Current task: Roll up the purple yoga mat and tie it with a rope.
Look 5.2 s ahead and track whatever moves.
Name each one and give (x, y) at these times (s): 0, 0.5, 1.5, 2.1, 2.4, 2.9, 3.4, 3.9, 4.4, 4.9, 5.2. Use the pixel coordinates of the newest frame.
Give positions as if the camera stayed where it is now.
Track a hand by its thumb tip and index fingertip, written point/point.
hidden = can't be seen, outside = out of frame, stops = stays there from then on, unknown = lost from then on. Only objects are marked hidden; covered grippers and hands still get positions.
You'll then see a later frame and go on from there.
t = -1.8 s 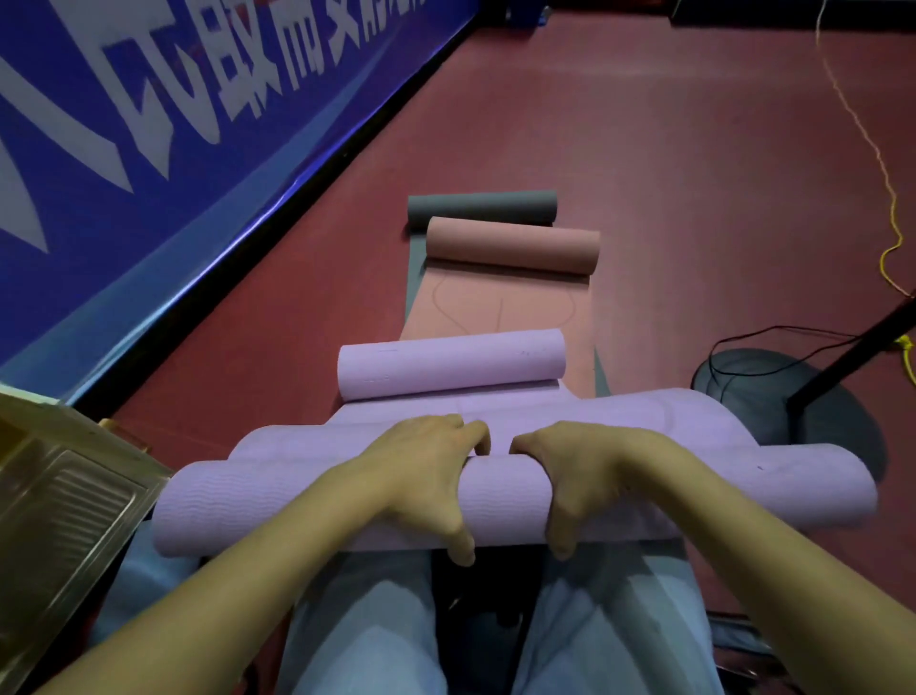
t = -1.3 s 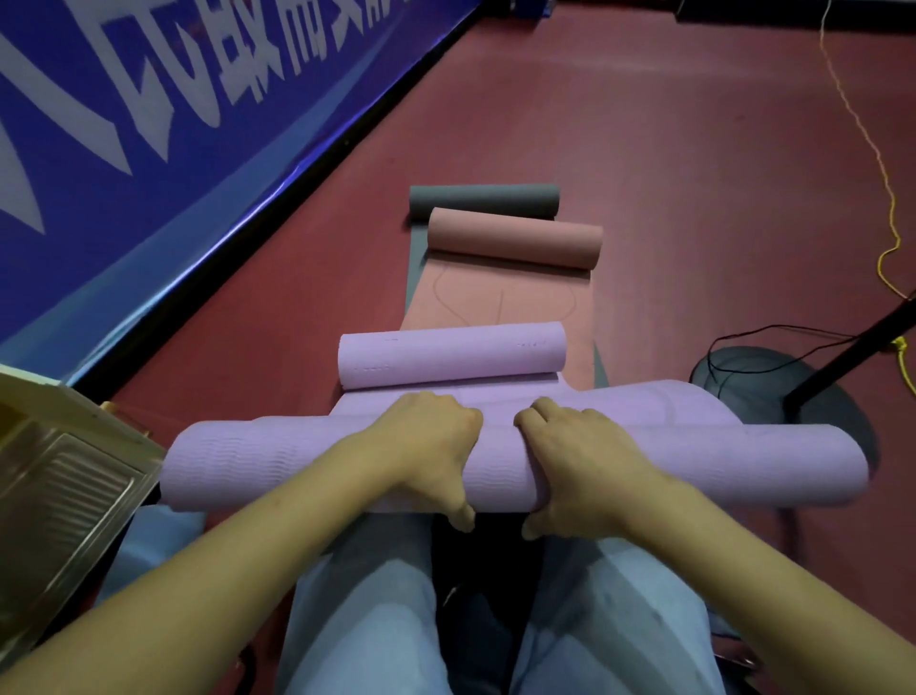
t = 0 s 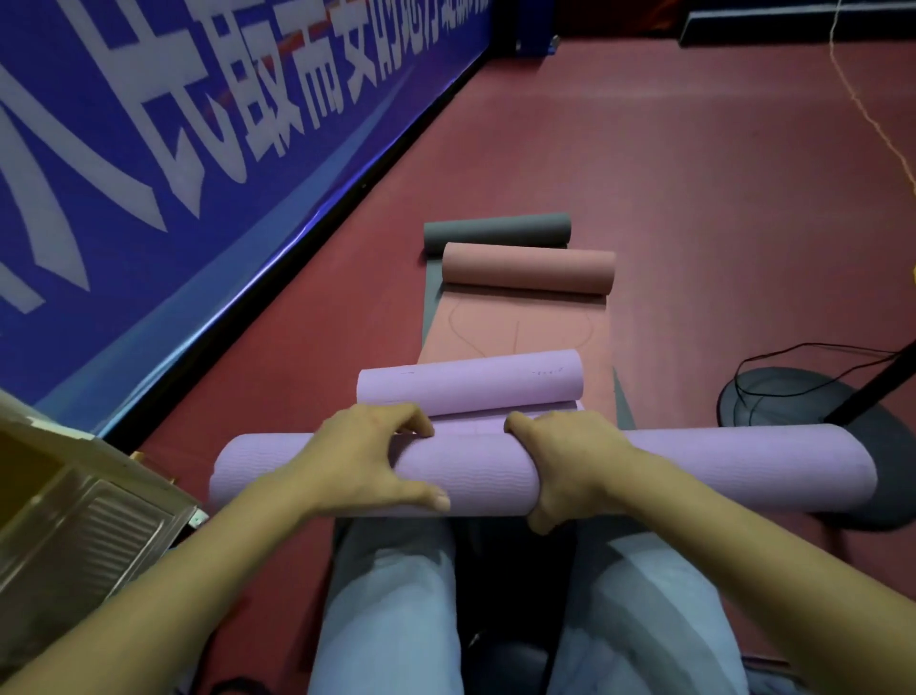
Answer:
purple yoga mat: (518, 471) (516, 464) (548, 573) (537, 536) (543, 526) (540, 504) (541, 470) (538, 465) (535, 456) (541, 481) (550, 526)
left hand: (454, 506)/(433, 435) (446, 513)/(423, 442) (463, 629)/(435, 545) (476, 605)/(475, 490) (483, 568)/(472, 485) (498, 580)/(468, 484) (499, 530)/(472, 463) (498, 518)/(486, 396) (485, 528)/(464, 435) (478, 531)/(461, 452) (478, 590)/(459, 507)
right hand: (539, 527)/(525, 447) (535, 527)/(512, 435) (657, 648)/(629, 549) (641, 627)/(594, 487) (616, 634)/(579, 485) (549, 549)/(560, 451) (553, 556)/(571, 441) (578, 543)/(569, 427) (569, 506)/(575, 436) (586, 533)/(590, 478) (600, 584)/(600, 525)

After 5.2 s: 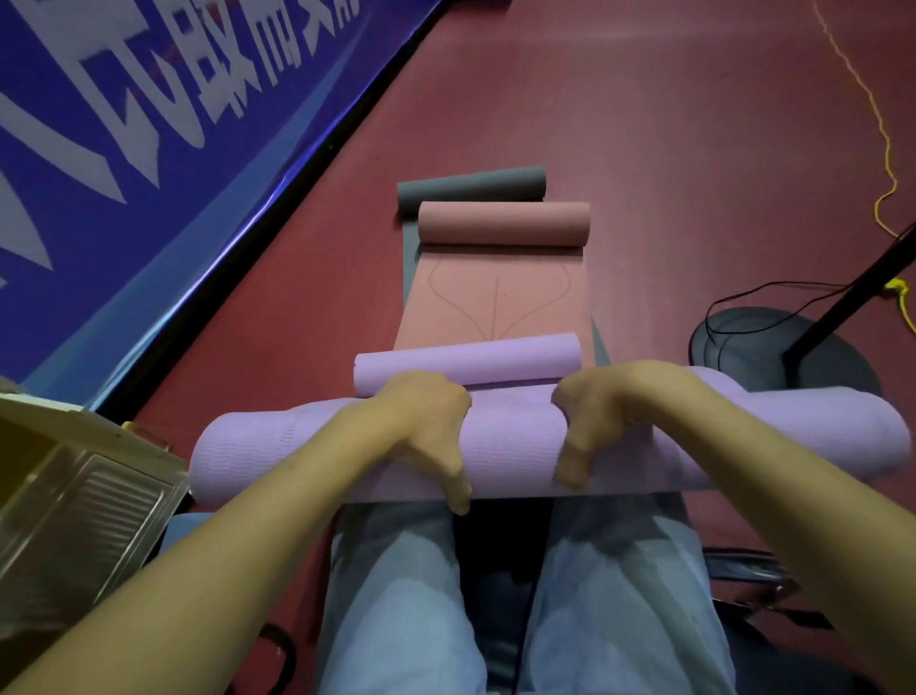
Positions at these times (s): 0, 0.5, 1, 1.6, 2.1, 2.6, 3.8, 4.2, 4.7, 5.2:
purple yoga mat: (530, 447) (527, 437) (523, 423) (518, 410) (514, 405) (541, 470) (549, 431) (538, 411) (542, 409) (552, 475)
left hand: (467, 506)/(446, 439) (469, 483)/(462, 440) (467, 455)/(496, 390) (461, 429)/(450, 363) (402, 479)/(396, 382) (429, 542)/(398, 464) (421, 458)/(434, 367) (423, 405)/(430, 372) (445, 488)/(424, 393) (446, 540)/(418, 458)
right hand: (574, 489)/(575, 445) (563, 490)/(554, 400) (578, 526)/(558, 387) (552, 477)/(525, 362) (568, 450)/(534, 371) (641, 521)/(591, 439) (617, 531)/(589, 401) (593, 461)/(563, 369) (591, 456)/(568, 376) (640, 532)/(609, 447)

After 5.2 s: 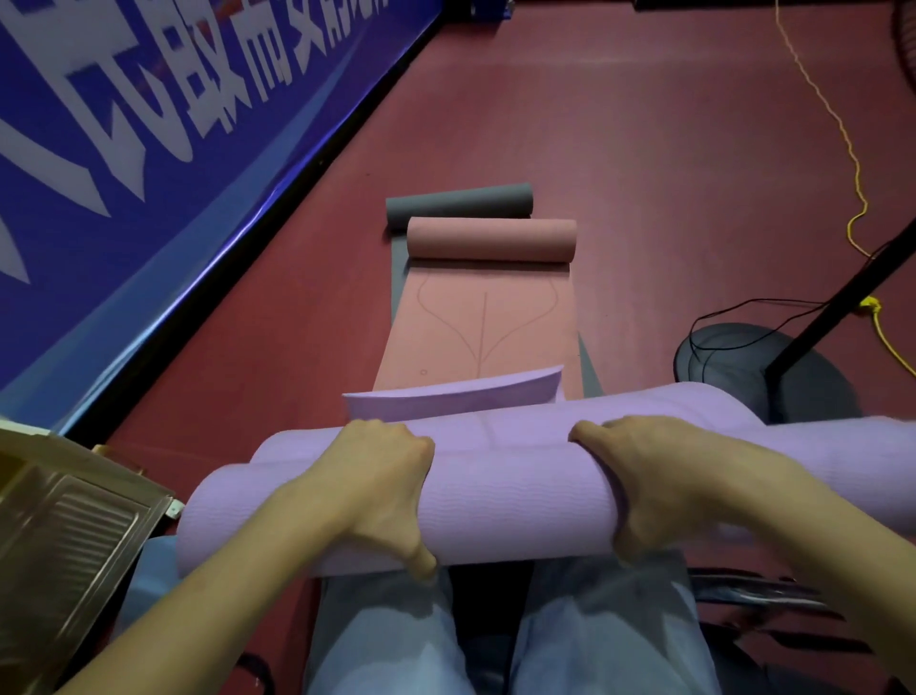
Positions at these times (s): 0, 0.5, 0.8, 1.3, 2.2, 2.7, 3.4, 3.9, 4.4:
purple yoga mat: (537, 499) (538, 471) (537, 453) (529, 434) (531, 449) (534, 498) (531, 436) (529, 415) (534, 415)
left hand: (429, 568)/(401, 481) (426, 533)/(417, 468) (420, 501)/(432, 453) (419, 445)/(429, 364) (437, 508)/(401, 431) (455, 564)/(418, 484) (450, 420)/(440, 355) (457, 408)/(426, 382) (446, 479)/(431, 389)
right hand: (625, 557)/(594, 470) (579, 523)/(556, 410) (590, 531)/(570, 410) (586, 541)/(565, 393) (597, 495)/(562, 410) (632, 559)/(580, 463) (587, 513)/(561, 382) (582, 471)/(552, 371) (583, 465)/(558, 379)

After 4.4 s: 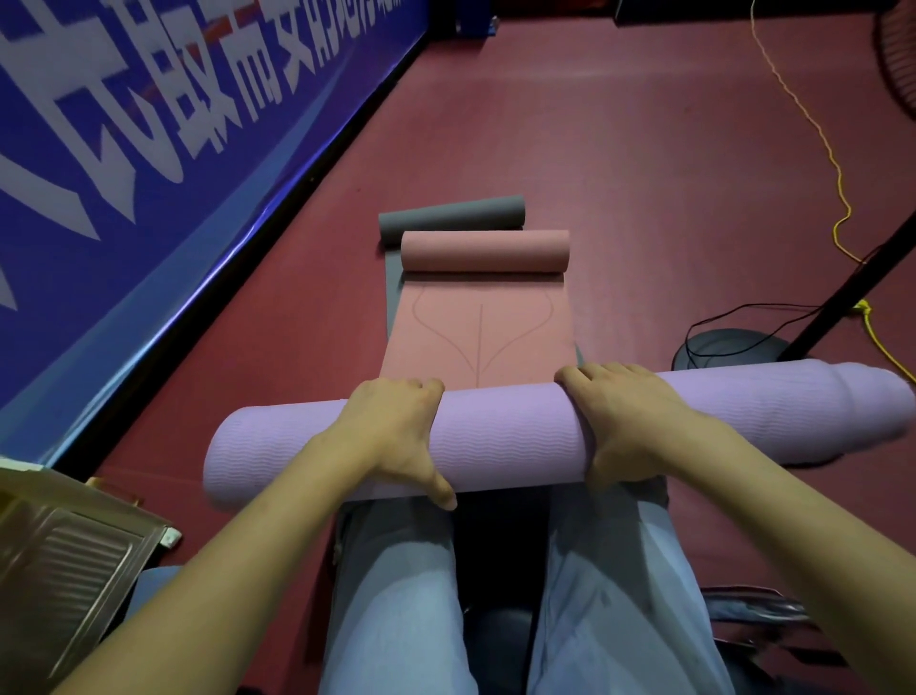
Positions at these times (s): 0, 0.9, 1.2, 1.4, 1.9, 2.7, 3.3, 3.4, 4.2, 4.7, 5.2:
purple yoga mat: (541, 434) (549, 512) (545, 481) (545, 473) (547, 459) (557, 497) (553, 503) (553, 499) (535, 450) (548, 439) (551, 493)
left hand: (454, 504)/(435, 410) (488, 595)/(451, 493) (473, 538)/(481, 443) (475, 517)/(488, 406) (473, 486)/(449, 415) (478, 573)/(433, 476) (472, 545)/(471, 500) (475, 535)/(484, 480) (465, 407)/(453, 407) (471, 519)/(447, 419) (485, 564)/(438, 468)
right hand: (594, 485)/(564, 396) (659, 571)/(604, 472) (612, 523)/(574, 401) (611, 516)/(576, 395) (602, 530)/(567, 389) (651, 558)/(593, 448) (624, 530)/(583, 439) (615, 518)/(572, 419) (579, 521)/(557, 377) (588, 505)/(564, 400) (627, 564)/(597, 456)

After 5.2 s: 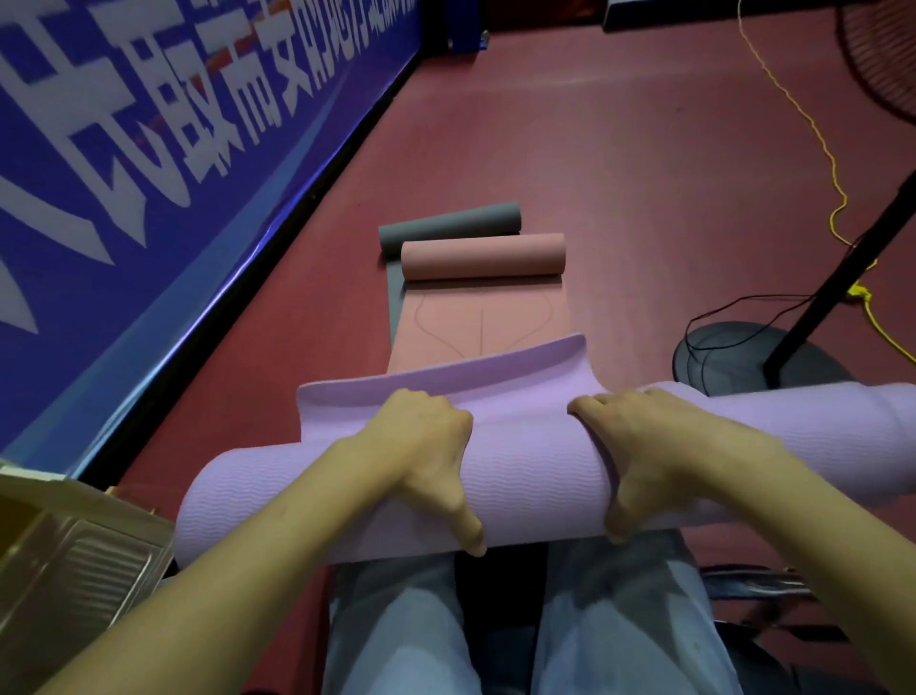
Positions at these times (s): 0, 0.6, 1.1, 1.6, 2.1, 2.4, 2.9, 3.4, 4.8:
purple yoga mat: (541, 476) (536, 471) (524, 450) (524, 425) (503, 420) (527, 441) (569, 492) (564, 446) (549, 431)
left hand: (479, 544)/(435, 458) (476, 509)/(474, 481) (475, 439)/(479, 406) (464, 379)/(454, 384) (406, 515)/(379, 417) (450, 527)/(408, 429) (494, 565)/(458, 452) (481, 481)/(494, 421) (466, 482)/(448, 415)
right hand: (614, 538)/(584, 440) (585, 481)/(563, 394) (585, 445)/(571, 391) (554, 492)/(549, 361) (558, 487)/(539, 376) (616, 505)/(597, 393) (697, 573)/(657, 438) (628, 458)/(628, 383) (560, 350)/(600, 385)

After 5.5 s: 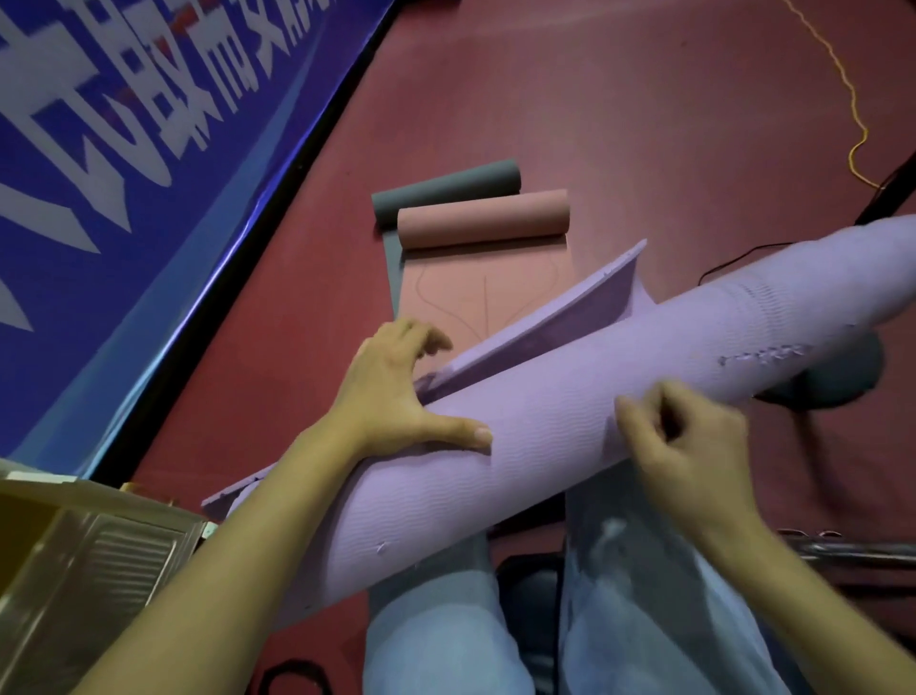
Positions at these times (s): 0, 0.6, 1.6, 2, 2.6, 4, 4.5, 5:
purple yoga mat: (551, 420) (549, 401) (478, 247) (465, 262) (450, 279) (445, 378) (435, 389) (427, 389)
left hand: (488, 436)/(457, 353) (488, 415)/(473, 362) (489, 386)/(415, 281) unknown
right hand: (620, 402)/(657, 442) (526, 450)/(541, 422) (468, 439)/(508, 361) unknown

